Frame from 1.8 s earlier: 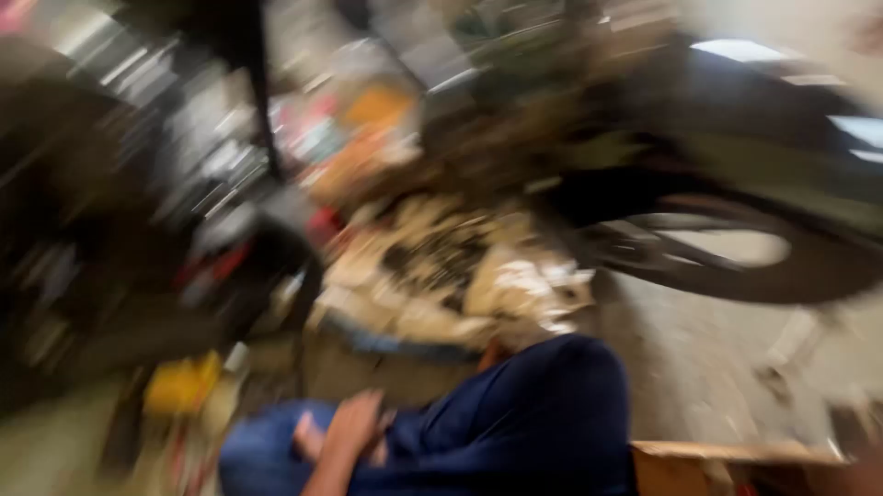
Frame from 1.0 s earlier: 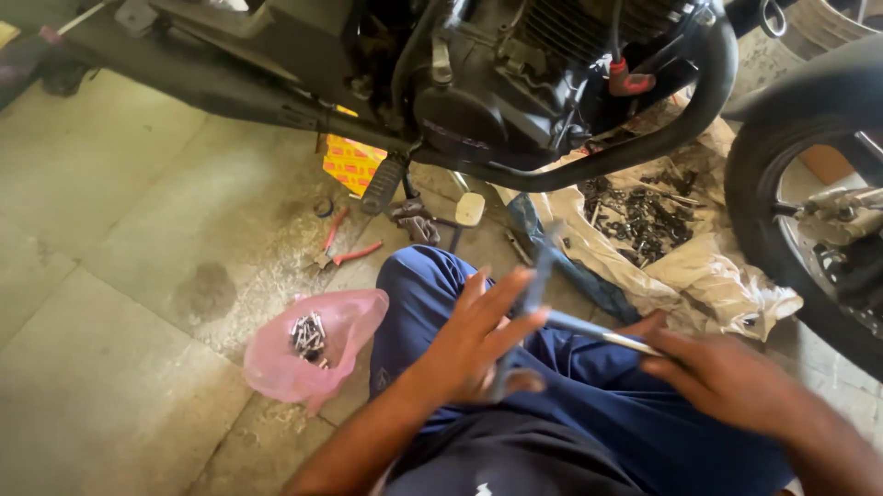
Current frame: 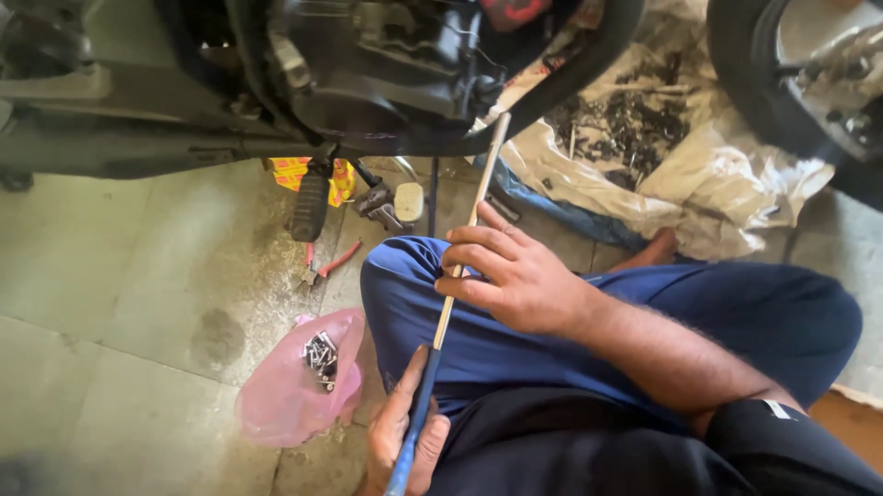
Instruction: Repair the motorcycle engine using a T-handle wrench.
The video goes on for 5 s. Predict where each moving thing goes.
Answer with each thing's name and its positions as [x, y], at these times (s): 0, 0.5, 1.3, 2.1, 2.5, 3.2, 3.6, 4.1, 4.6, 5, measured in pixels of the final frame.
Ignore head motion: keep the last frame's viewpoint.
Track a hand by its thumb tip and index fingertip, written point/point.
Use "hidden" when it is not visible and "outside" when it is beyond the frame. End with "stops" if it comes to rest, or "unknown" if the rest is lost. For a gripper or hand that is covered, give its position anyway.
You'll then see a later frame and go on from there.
blue T-handle wrench: [457, 276] [464, 289] [395, 330] [463, 319] [462, 301] [478, 313] [468, 306] [457, 302] [468, 306] [450, 300]
left hand: [445, 412]/[417, 348] [470, 410]/[430, 344] [406, 465]/[368, 395] [466, 444]/[430, 376] [473, 425]/[432, 361] [488, 435]/[446, 372] [485, 447]/[433, 368] [453, 442]/[444, 360] outside/[445, 450] [450, 422]/[433, 385]
right hand: [463, 293]/[441, 280] [467, 297]/[450, 282] [410, 341]/[377, 338] [482, 319]/[463, 306] [488, 295]/[462, 281] [497, 308]/[485, 294] [480, 308]/[488, 269] [446, 473]/[429, 456] [461, 446]/[437, 423] [429, 396]/[433, 388]

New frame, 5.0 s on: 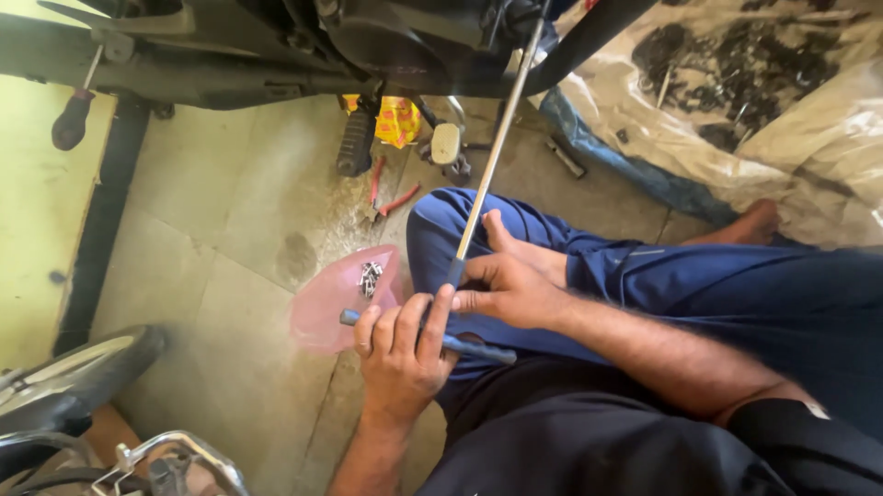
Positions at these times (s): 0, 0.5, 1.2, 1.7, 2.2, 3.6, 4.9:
left hand: [460, 323]/[443, 286] [423, 331]/[444, 280] [395, 315]/[442, 285] [426, 348]/[466, 352] [474, 408]/[476, 373] [447, 438]/[478, 422] [429, 348]/[458, 375]
right hand: [454, 302]/[460, 297] [468, 275]/[449, 261] [469, 288]/[450, 264] [464, 298]/[440, 277] [452, 335]/[445, 318] [454, 338]/[419, 313] [463, 305]/[428, 281]

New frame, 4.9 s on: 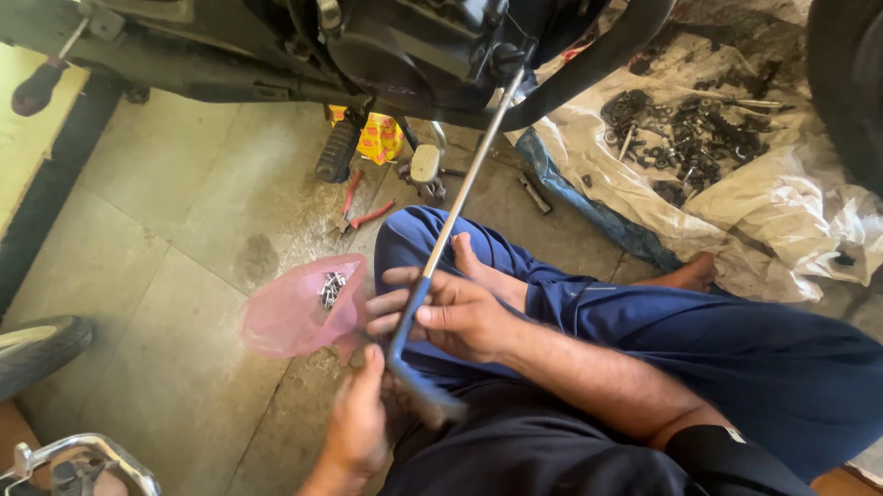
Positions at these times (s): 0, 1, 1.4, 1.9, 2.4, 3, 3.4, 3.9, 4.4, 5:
blue T-handle wrench: [444, 234] [464, 240] [461, 249] [461, 232] [469, 240] [470, 240] [476, 231] [479, 242] [483, 246] [490, 236]
left hand: [378, 356]/[403, 387] [524, 123]/[524, 60] [524, 108]/[527, 65] [536, 82]/[532, 76] [551, 67]/[574, 34] [544, 39]/[567, 3] [514, 83]/[539, 63] [508, 92]/[533, 72] [515, 90]/[534, 71] [547, 78]/[552, 54]
right hand: [421, 314]/[389, 286] [439, 307]/[431, 286] [441, 308]/[434, 283] [429, 325]/[435, 305] [429, 331]/[436, 311] [434, 333]/[424, 307] [452, 312]/[434, 288] [455, 314]/[427, 279] [468, 322]/[442, 282] [459, 307]/[464, 281]

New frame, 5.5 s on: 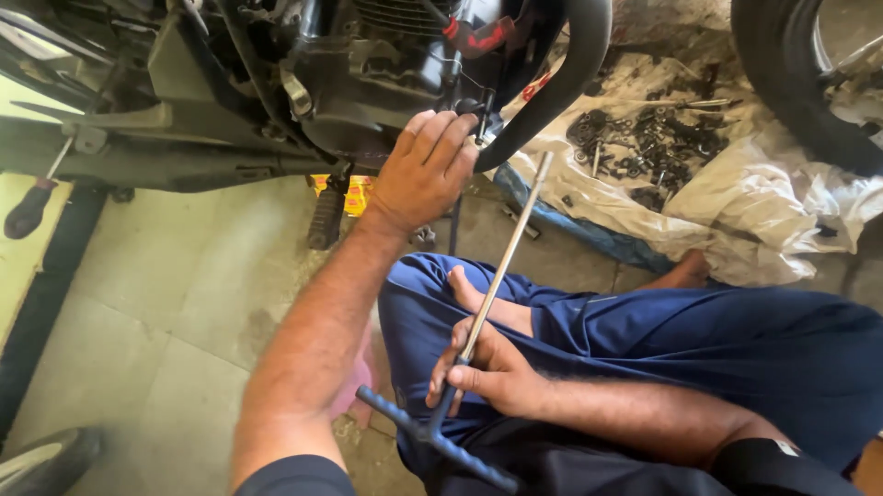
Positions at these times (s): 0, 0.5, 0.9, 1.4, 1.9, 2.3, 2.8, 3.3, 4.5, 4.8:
blue T-handle wrench: [491, 295] [511, 293] [421, 369] [498, 318] [472, 336] stops
long silver bolt: [484, 118] [473, 172] [466, 256] [472, 311] [479, 377] [497, 333] [505, 338] [522, 306] [509, 253] [509, 164]
pink plastic bag of bolts: [355, 375] [355, 375] [355, 375] [355, 375] [355, 375] [310, 380] [350, 375] [344, 370] [344, 399] [344, 399]
left hand: [469, 160]/[470, 142] [475, 193]/[463, 177] [459, 255]/[458, 247] [360, 311]/[366, 295] [476, 390]/[456, 337] [429, 349]/[428, 336] [422, 324]/[416, 315] [366, 339]/[353, 335] [482, 304]/[445, 265] [476, 315]/[448, 280]
right hand: [453, 377]/[454, 348] [484, 336]/[480, 304] [441, 406]/[427, 381] [518, 368]/[517, 335] [495, 375]/[482, 360] [509, 324]/[500, 316] [516, 325]/[505, 315] [534, 296]/[525, 285] [528, 268]/[523, 258] [523, 182]/[523, 173]

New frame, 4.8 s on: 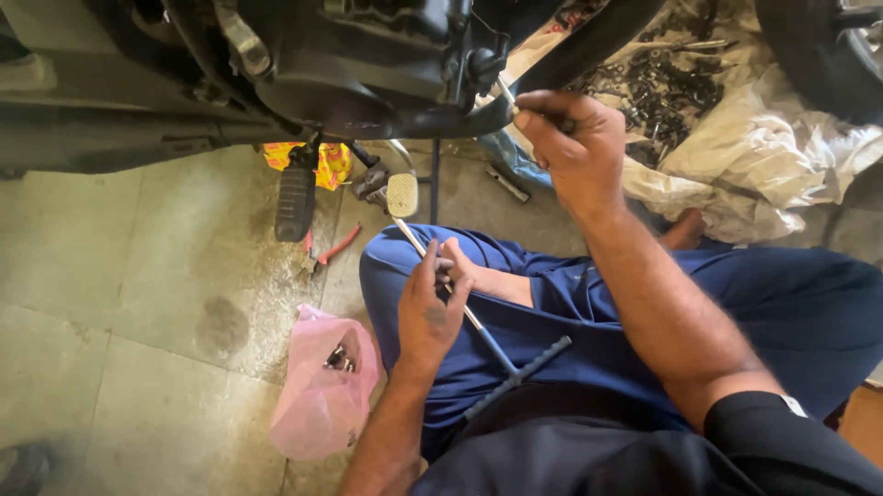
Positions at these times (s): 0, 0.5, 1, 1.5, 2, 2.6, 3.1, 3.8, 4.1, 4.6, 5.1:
blue T-handle wrench: [464, 309] [464, 309] [464, 309] [462, 285] [460, 279] [492, 280] [507, 277] [462, 266] [476, 272] [470, 263] [454, 269]
long silver bolt: [506, 94] [504, 86] [499, 63] hidden hidden hidden hidden hidden hidden hidden hidden
left hand: [468, 277]/[434, 239] [460, 275]/[425, 238] [454, 274]/[420, 238] [501, 354]/[468, 304] [504, 368]/[481, 370] [428, 423]/[448, 374] [462, 431]/[446, 369] [433, 418]/[416, 413] [435, 464]/[410, 458] [437, 447]/[395, 398] [432, 433]/[368, 385]
right hand: [525, 117]/[524, 105] [512, 110]/[518, 98] [503, 72]/[515, 70] [482, 186]/[489, 187] [448, 296]/[454, 264] [474, 227]/[436, 218] [473, 220]/[431, 216] [442, 371]/[419, 373] [443, 365]/[417, 362] [434, 347]/[414, 347] [427, 334]/[404, 336]

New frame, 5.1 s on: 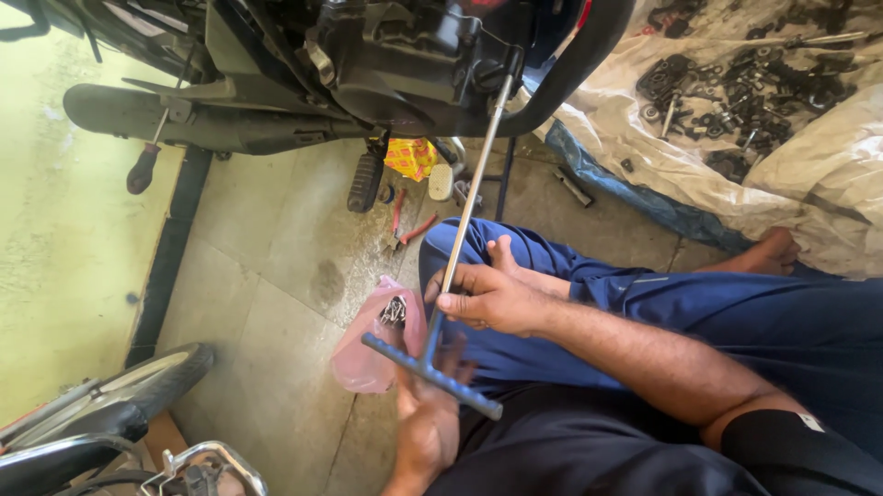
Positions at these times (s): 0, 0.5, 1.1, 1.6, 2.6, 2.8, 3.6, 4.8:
left hand: [443, 383]/[403, 337] [447, 369]/[389, 326] [421, 357]/[374, 332] [439, 368]/[340, 359] [434, 358]/[435, 341] [441, 381]/[368, 355] [440, 367]/[418, 298] [423, 377]/[420, 321]
right hand: [443, 299]/[429, 300] [448, 282]/[435, 288] [452, 271]/[440, 279] [456, 267]/[442, 275] [456, 259]/[443, 265] [458, 260]/[445, 267] [462, 257]/[450, 266] [468, 252]/[453, 260]

